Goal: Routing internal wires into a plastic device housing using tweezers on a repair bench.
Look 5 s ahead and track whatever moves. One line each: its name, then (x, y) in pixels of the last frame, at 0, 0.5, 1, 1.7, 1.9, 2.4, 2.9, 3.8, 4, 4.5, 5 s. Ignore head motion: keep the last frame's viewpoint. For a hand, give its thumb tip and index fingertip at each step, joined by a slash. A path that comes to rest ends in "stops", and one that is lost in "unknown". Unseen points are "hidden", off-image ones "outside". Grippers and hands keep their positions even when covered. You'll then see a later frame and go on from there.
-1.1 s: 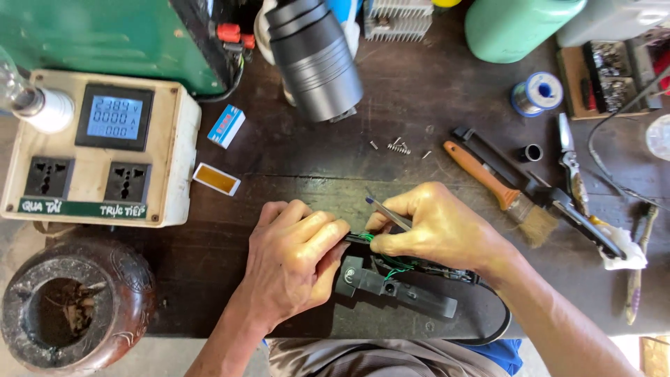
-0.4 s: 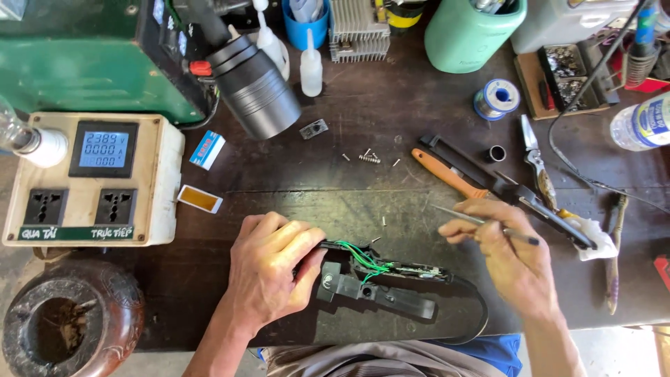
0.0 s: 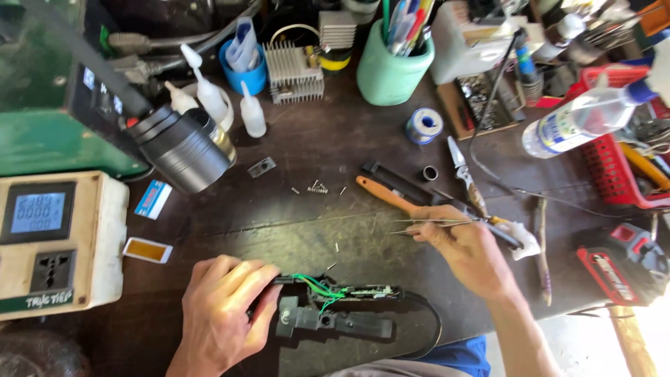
metal tweezers: (440, 223) (415, 256) (360, 286) (363, 293) (362, 294) (361, 311) (368, 298) (355, 310) (358, 310) (364, 301) (366, 294)
black plastic device housing with green wires: (335, 290) (332, 291) (316, 282) (311, 284) (311, 283) (310, 283) (313, 284) (305, 282) (305, 283) (308, 282) (315, 281)
left hand: (274, 280)/(276, 277) (271, 283)/(272, 280) (273, 281)/(272, 277) (273, 279)/(272, 276) (274, 279)/(274, 274) (274, 278)/(274, 273) (273, 279)/(275, 275) (272, 277)/(273, 274) (273, 277)/(274, 274) (272, 276)/(274, 275) (261, 281)/(291, 274)
right hand: (425, 226)/(413, 216) (399, 258)/(396, 247) (327, 291)/(338, 281) (326, 296)/(337, 286) (326, 296)/(339, 287) (327, 303)/(330, 295) (330, 301)/(337, 285) (327, 308)/(328, 296) (329, 306)/(329, 295) (326, 299)/(337, 288) (324, 288)/(334, 279)

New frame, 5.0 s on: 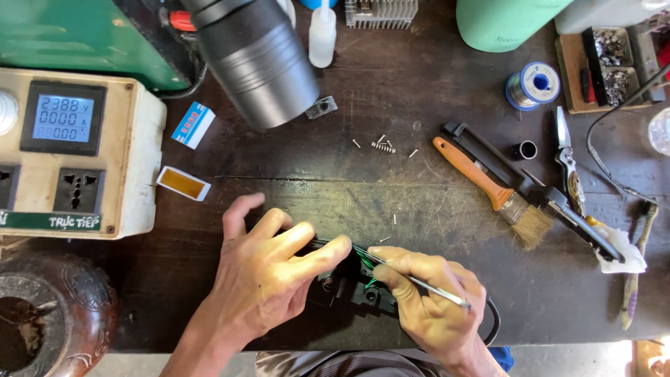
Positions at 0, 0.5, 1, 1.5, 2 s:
metal tweezers: (419, 283) (413, 283) (426, 282) (450, 263) (473, 246)
black plastic device housing with green wires: (366, 261) (368, 260) (376, 260) (382, 261) (351, 253)
left hand: (303, 248)/(340, 247) (292, 256)/(350, 248) (305, 249)/(345, 248) (303, 245)/(343, 247) (294, 250)/(329, 250)
right hand: (376, 271)/(389, 262) (377, 269)/(393, 262) (392, 274)/(407, 261) (403, 255)/(401, 243) (352, 252)/(383, 264)

